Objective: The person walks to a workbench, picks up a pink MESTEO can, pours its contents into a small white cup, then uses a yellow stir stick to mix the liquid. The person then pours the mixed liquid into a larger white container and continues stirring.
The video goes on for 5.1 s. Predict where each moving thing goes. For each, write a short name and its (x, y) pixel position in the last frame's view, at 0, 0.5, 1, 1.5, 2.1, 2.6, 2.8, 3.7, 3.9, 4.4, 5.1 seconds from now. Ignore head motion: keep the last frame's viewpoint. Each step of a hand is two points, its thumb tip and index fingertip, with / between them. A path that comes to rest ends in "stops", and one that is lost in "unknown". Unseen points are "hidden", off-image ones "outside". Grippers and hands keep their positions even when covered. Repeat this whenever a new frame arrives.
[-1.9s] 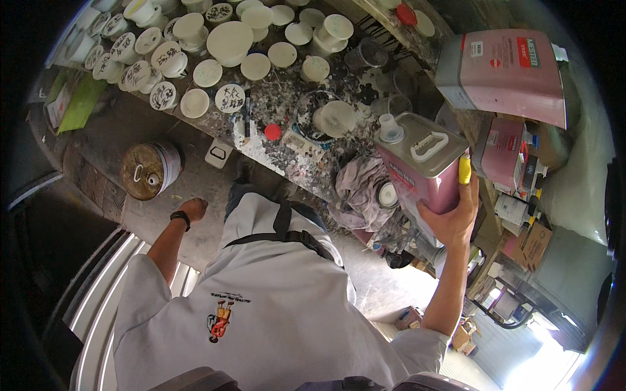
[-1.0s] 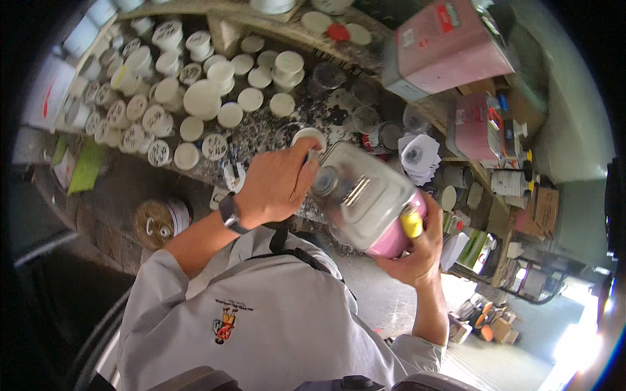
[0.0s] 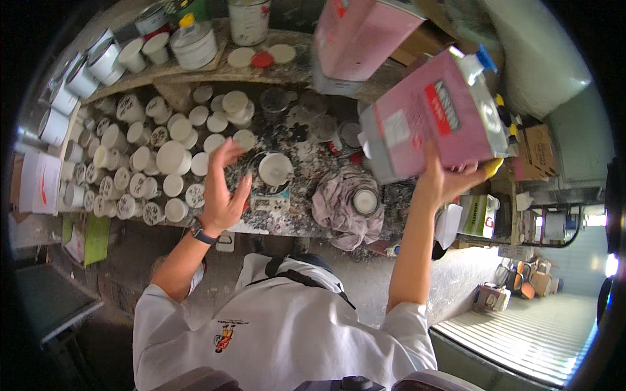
pink rectangular MESTEO can: (430, 117) (412, 74) (409, 92) stops
white plastic mixing cup: (275, 169) (275, 169) (277, 173) (287, 179) (307, 201) (349, 225) (382, 234) (450, 240) (456, 234) (456, 231) (457, 228)
flat paint-stained metal stir stick: hidden hidden (288, 173) (294, 179) (321, 210) (373, 233) (414, 249) (484, 255) (487, 241) (486, 240) (487, 234)
left hand: (248, 179)/(230, 141) (272, 203)/(252, 174) (280, 189)/(268, 163) (288, 197)/(280, 167) (301, 221)/(299, 185) (333, 241)/(337, 205) (360, 250)/(366, 215) (420, 253)/(436, 221) (428, 246)/(444, 217) (431, 241)/(444, 212) (432, 241)/(442, 209)
right hand: (427, 141)/(494, 157) (380, 92)/(445, 94) (293, 177)/(299, 173) (294, 182)/(299, 178) (321, 215)/(326, 209) (372, 240)/(378, 232) (411, 254)/(416, 245) (480, 260)/(484, 249) (484, 248)/(490, 238) (487, 243)/(490, 228) (491, 236)/(494, 219)

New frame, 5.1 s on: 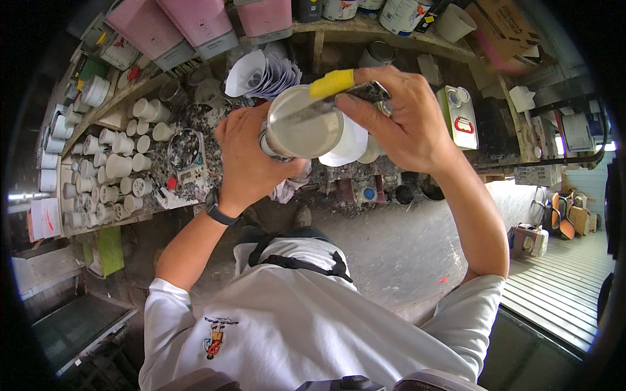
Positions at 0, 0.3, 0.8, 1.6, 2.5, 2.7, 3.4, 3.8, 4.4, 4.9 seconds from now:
white plastic mixing cup: (303, 122) (304, 123) (303, 119) (303, 112) (299, 110) (300, 107) (347, 99) (362, 95) (360, 105) (337, 102)
flat paint-stained metal stir stick: (333, 105) (351, 113) (367, 105) (402, 128) (396, 145) (397, 147) (402, 160) (401, 167) (378, 172) (371, 177)
left hand: (298, 158)/(280, 108) (296, 158)/(279, 106) (291, 151)/(279, 101) (289, 134)/(290, 92) (273, 123)/(294, 82) (272, 118)/(303, 81) (321, 88)/(373, 94) (344, 96)/(396, 113) (353, 103)/(386, 113) (313, 89)/(350, 87)
right hand: (337, 103)/(340, 73) (358, 103)/(356, 89) (396, 94)/(383, 91) (444, 131)/(434, 126) (429, 157)/(424, 148) (430, 160)/(425, 150) (422, 170)/(424, 160) (414, 179)/(425, 169) (386, 191)/(396, 190) (380, 195)/(390, 196)

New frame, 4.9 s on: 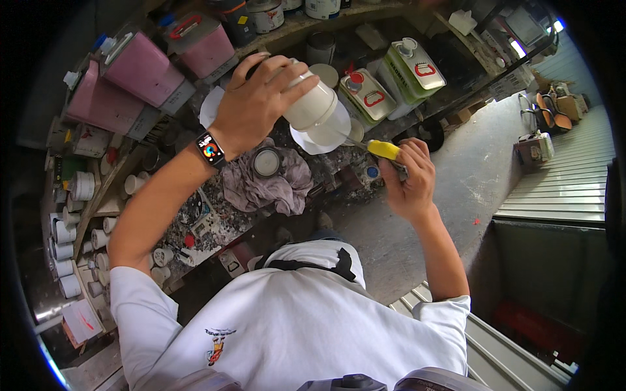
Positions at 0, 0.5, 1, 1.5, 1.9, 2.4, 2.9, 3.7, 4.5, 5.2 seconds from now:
white plastic mixing cup: (305, 98) (194, 170) (190, 206) (181, 206) stops
flat paint-stained metal stir stick: (365, 148) (395, 145) (377, 145) (398, 123) (392, 120) (330, 122) (332, 120) (333, 115) (335, 117) (338, 129)
white paper cone strainer: (325, 132) (325, 132) (325, 132) (325, 132) (293, 114) (288, 110) (286, 112) (284, 102) (293, 92) (267, 105)
left hand: (280, 96)/(310, 79) (215, 180)/(195, 169) (205, 217)/(183, 215) (306, 186)/(300, 171) (291, 160)/(286, 155) (284, 161)/(278, 153) (283, 162)/(278, 156) (280, 157)/(273, 149) (284, 148)/(277, 140) (266, 152)/(260, 150)
right hand: (380, 160)/(389, 156) (423, 156)/(417, 157) (400, 156)/(400, 152) (444, 125)/(437, 117) (427, 115)/(420, 109) (335, 123)/(337, 117) (333, 124)/(336, 114) (332, 121)/(335, 114) (337, 123)/(340, 118) (345, 125)/(348, 122)

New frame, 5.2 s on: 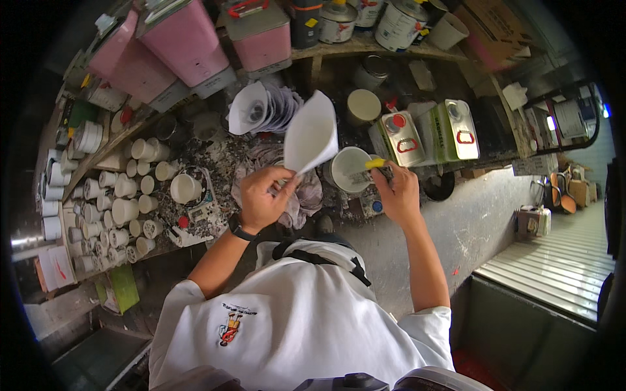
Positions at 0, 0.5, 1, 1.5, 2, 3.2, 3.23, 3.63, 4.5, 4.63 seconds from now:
flat paint-stained metal stir stick: (368, 173) (368, 168) (362, 169) (366, 171) (368, 165) (365, 163) (366, 163) (362, 172) (386, 166) (405, 167)
white paper cone strainer: (311, 134) (247, 107) stops
left hand: (293, 177)/(288, 173) (242, 144)/(235, 122) (274, 195)/(262, 168) (329, 195)/(317, 147) (346, 190)/(334, 138) stops
right hand: (375, 173)/(379, 169) (370, 175)/(376, 170) (367, 174)/(371, 168) (366, 173)/(370, 167) (362, 171)/(367, 163) (361, 171)/(363, 161) (362, 171)/(364, 161) (360, 175)/(362, 166) (405, 160)/(403, 157) (433, 165)/(427, 161)

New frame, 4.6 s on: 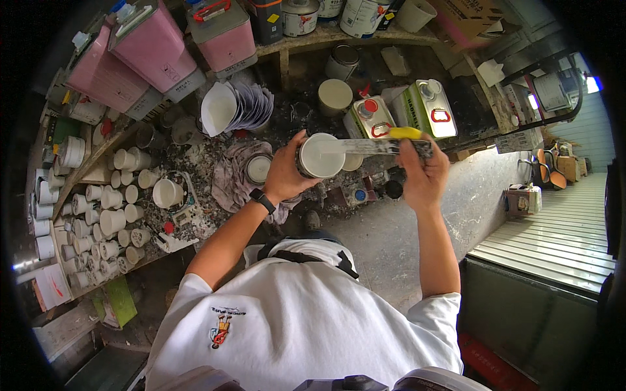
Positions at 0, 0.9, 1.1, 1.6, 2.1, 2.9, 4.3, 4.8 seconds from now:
flat paint-stained metal stir stick: (374, 147) (444, 151) (429, 153) (362, 162) (362, 104) hidden hidden hidden
round metal paint cup lid: (258, 169) (258, 169) (258, 169) (258, 169) (262, 168) (295, 150) (323, 162) (318, 161)
left hand: (320, 177)/(304, 131) (322, 178)/(305, 131) (322, 177)/(305, 130) (301, 186)/(284, 144) (275, 180)/(252, 149) (313, 185)/(282, 107) (338, 183)/(330, 143) (334, 179)/(327, 147)
right hand: (402, 141)/(397, 139) (512, 191)/(513, 154) (477, 176)/(482, 151) (365, 164)/(369, 159) (396, 97)/(392, 100) (349, 119)/(320, 100) (334, 191)/(310, 160) (318, 178)/(317, 150)

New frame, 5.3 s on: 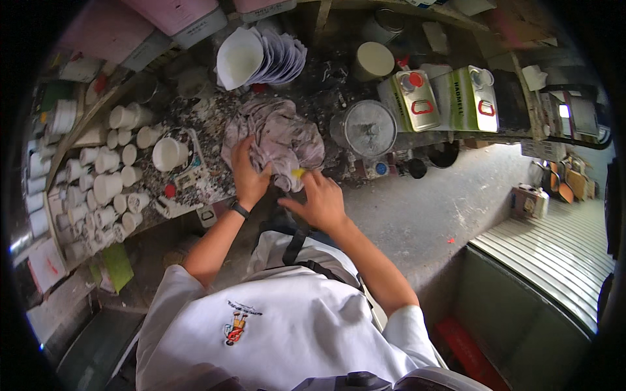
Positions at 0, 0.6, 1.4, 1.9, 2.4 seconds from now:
crumpled pinkish rag: (275, 142) (275, 141) (293, 148) (293, 148) hidden
left hand: (270, 162)/(252, 137) (271, 152)/(278, 157) (276, 183)/(277, 184) (339, 201)/(332, 197) (547, 206)/(548, 206)
right hand: (283, 204)/(302, 179) (285, 181)/(286, 171) (417, 278)/(404, 253) (455, 255)/(451, 245) (533, 294)/(533, 292)

